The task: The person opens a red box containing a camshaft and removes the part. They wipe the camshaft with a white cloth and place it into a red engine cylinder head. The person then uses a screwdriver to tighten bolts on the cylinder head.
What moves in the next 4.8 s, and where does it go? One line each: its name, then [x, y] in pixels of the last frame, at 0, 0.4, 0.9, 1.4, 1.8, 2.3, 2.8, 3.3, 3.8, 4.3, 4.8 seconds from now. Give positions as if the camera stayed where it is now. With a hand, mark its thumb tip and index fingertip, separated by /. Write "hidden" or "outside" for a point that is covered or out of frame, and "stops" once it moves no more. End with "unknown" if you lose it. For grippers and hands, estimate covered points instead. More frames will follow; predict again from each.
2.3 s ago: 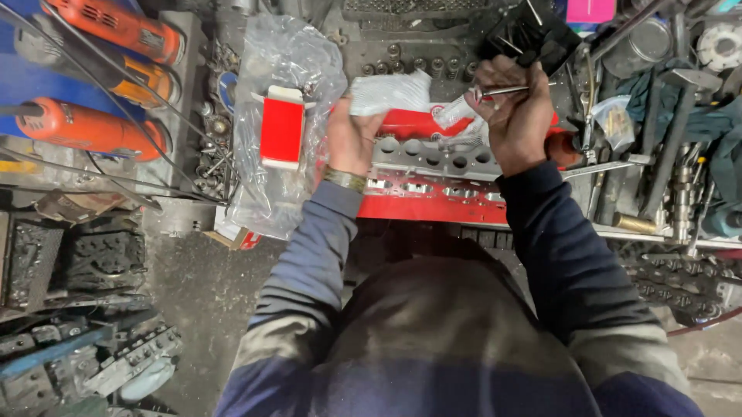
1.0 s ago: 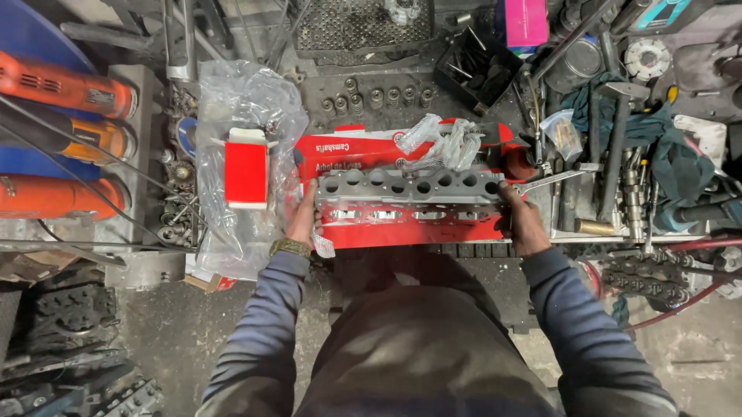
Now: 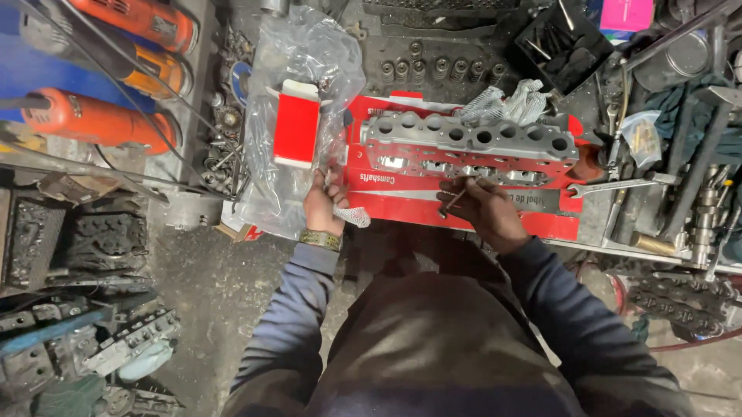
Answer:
white patterned paper wrappers: [352, 215] [349, 254] [354, 267] [347, 237] [380, 217] [434, 186] [506, 143] [460, 237] [442, 243] [435, 233] [385, 254]
steel engine valve: [454, 200] [414, 176] [383, 172] stops
left hand: [313, 168]/[333, 174] [311, 219]/[322, 229] [369, 263]/[368, 271] [338, 224]/[349, 231] [351, 196]/[369, 220] [411, 178]/[428, 194] [483, 169]/[480, 156] [441, 234]/[446, 229] [438, 227]/[434, 246] [415, 221]/[421, 245] [378, 242]/[371, 256]
right hand: [471, 178]/[462, 182] [428, 155]/[420, 161] [379, 178]/[379, 174] [470, 133]/[470, 129] [477, 90]/[470, 91] [485, 75]/[488, 66] [523, 136]/[541, 92] [470, 245]/[468, 216] [445, 230]/[450, 240] [501, 189]/[474, 202] [514, 181]/[501, 203]

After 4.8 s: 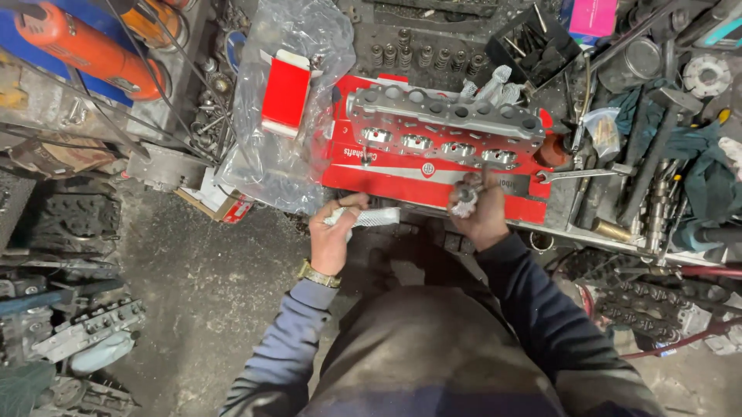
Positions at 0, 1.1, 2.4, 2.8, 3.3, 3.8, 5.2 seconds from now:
white patterned paper wrappers: [365, 217] [393, 231] [419, 202] [455, 166] [421, 237] [401, 209] [391, 235]
steel engine valve: [466, 197] [410, 164] stops
steel engine valve: hidden hidden hidden hidden hidden [478, 175] [432, 168]
left hand: [359, 204]/[352, 217] [392, 204]/[392, 209] [433, 173]/[439, 172] [448, 163]/[449, 165] [417, 212]/[414, 237] [371, 202]/[374, 222] [359, 189]/[363, 178]
right hand: [489, 160]/[477, 179] [419, 192]/[426, 192] [501, 80]/[492, 66] [480, 172]/[472, 156] [419, 206]/[419, 227] [518, 157]/[494, 170] [453, 85]/[472, 75]

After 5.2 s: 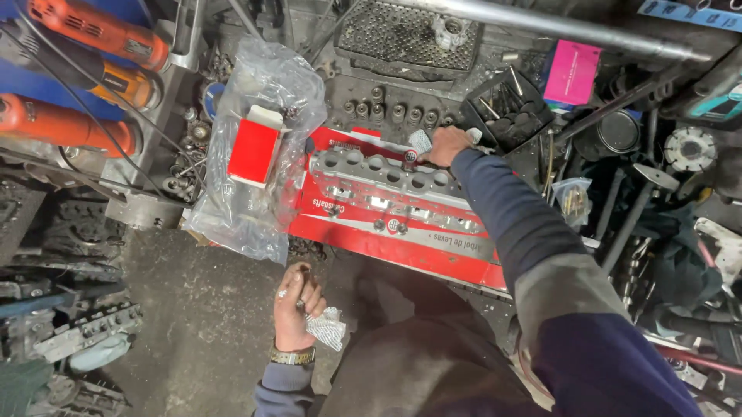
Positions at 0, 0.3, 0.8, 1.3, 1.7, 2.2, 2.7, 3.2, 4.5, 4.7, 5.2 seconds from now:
white patterned paper wrappers: [325, 328] [335, 322] [381, 278] [339, 319] [345, 334] [377, 317] [335, 320] [338, 331] [359, 304] [368, 290] [369, 291]
steel engine valve: hidden hidden hidden hidden hidden hidden [483, 262] [469, 257] [463, 249] stops
left hand: [298, 277]/[306, 266] [335, 272]/[342, 266] [371, 281]/[380, 264] [342, 316]/[339, 309] [352, 327]/[337, 331] [368, 297]/[361, 322] [330, 290]/[319, 298] [340, 294]/[330, 296] [360, 266]/[362, 255] [374, 247]/[382, 236] [365, 300]/[358, 288]
right hand: [424, 157]/[444, 147] [435, 153]/[444, 145] [411, 280]/[390, 255] [356, 330]/[358, 319] [351, 335]/[361, 351] [417, 292]/[409, 308] [480, 255]/[469, 261] [461, 271]/[469, 255] [465, 151]/[464, 148] [460, 170]/[463, 163] [392, 280]/[388, 270]

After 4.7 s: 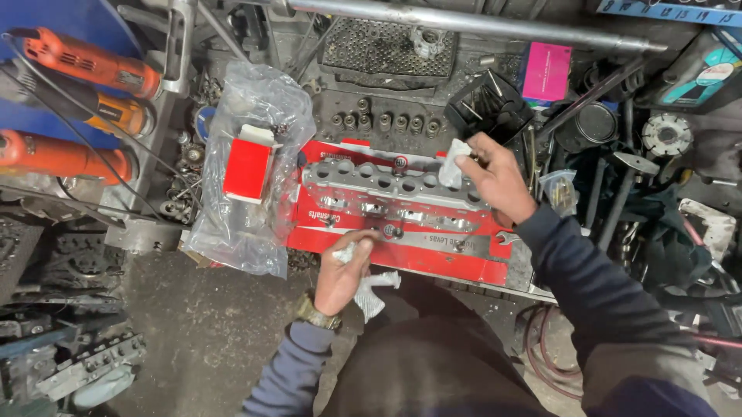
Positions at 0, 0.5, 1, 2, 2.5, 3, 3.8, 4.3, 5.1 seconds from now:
white patterned paper wrappers: [366, 287] [366, 288] [329, 323] [339, 333] [351, 327] [323, 326] [305, 298] [325, 322] [373, 288]
steel engine valve: hidden hidden hidden [427, 276] [450, 279] [414, 314] [439, 238] stops
left hand: [369, 245]/[376, 233] [362, 297]/[354, 285] [325, 330]/[326, 319] [325, 334]/[324, 344] [334, 331]/[334, 337] [303, 285]/[300, 289] [281, 254]/[284, 269] [299, 270]/[316, 262] [386, 247]/[391, 233]
right hand: [449, 163]/[452, 155] [388, 276]/[384, 266] [347, 321]/[345, 319] [441, 272]/[411, 286] [476, 273]/[443, 290] [406, 299]/[400, 311] [429, 262]/[463, 236] [475, 151]/[462, 145] [448, 205]/[453, 193]

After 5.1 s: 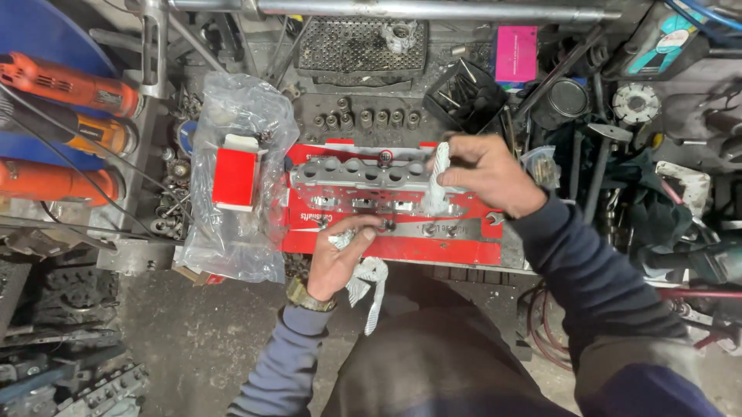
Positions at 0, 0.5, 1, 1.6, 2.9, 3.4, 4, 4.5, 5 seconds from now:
white patterned paper wrappers: [365, 276] [334, 325] [355, 352] [326, 338] [308, 303] [331, 348] [351, 280] [330, 300] [298, 336]
steel engine valve: hidden hidden hidden [427, 274] [398, 229] stops
left hand: [374, 234]/[377, 220] [341, 308]/[342, 305] [349, 330]/[350, 343] [312, 313]/[312, 325] [284, 270]/[280, 266] [351, 343]/[347, 347] [370, 256]/[355, 258] [323, 298]/[330, 291] [307, 324]/[300, 334]
right hand: [428, 185]/[431, 172] [349, 318]/[358, 307] [350, 334]/[356, 350] [449, 257]/[424, 266] [403, 226]/[398, 221] [448, 142]/[439, 140] [437, 145]/[428, 120] [368, 280]/[358, 287] [329, 328]/[328, 319]

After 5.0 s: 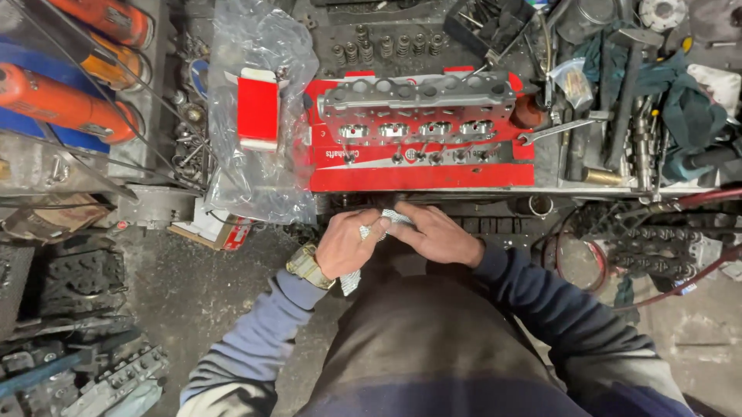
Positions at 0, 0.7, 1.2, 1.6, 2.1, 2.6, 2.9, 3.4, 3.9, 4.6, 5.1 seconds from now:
white patterned paper wrappers: [371, 237] [394, 241] [376, 234] [386, 241] [403, 245] [353, 228] [363, 238] [362, 223] [359, 230] [374, 289] [350, 249]
steel engine valve: hidden hidden hidden hidden [428, 202] [435, 183] [385, 169] [380, 151] stops
steel engine valve: [481, 66] [481, 66] [481, 66] [481, 66] [481, 66] [481, 66] [481, 66] [481, 66] [481, 66] [466, 74] [452, 82]
left hand: [385, 218]/[375, 233] [379, 215]/[374, 230] [385, 203]/[386, 224] [397, 211]/[401, 207] [396, 205]/[401, 227] [337, 214]/[341, 229] [360, 218]/[361, 230] [368, 200]/[362, 209] [344, 186]/[347, 199] [373, 303]/[376, 300] [333, 231]/[346, 245]
right hand: [401, 230]/[396, 224] [390, 236]/[388, 234] [391, 216]/[392, 217] [407, 203]/[410, 229] [399, 199]/[406, 225] [457, 146]/[421, 171] [382, 171]/[387, 168] [388, 165]/[392, 156] [428, 150]/[414, 144] [482, 71]/[483, 70] [445, 93]/[442, 85]

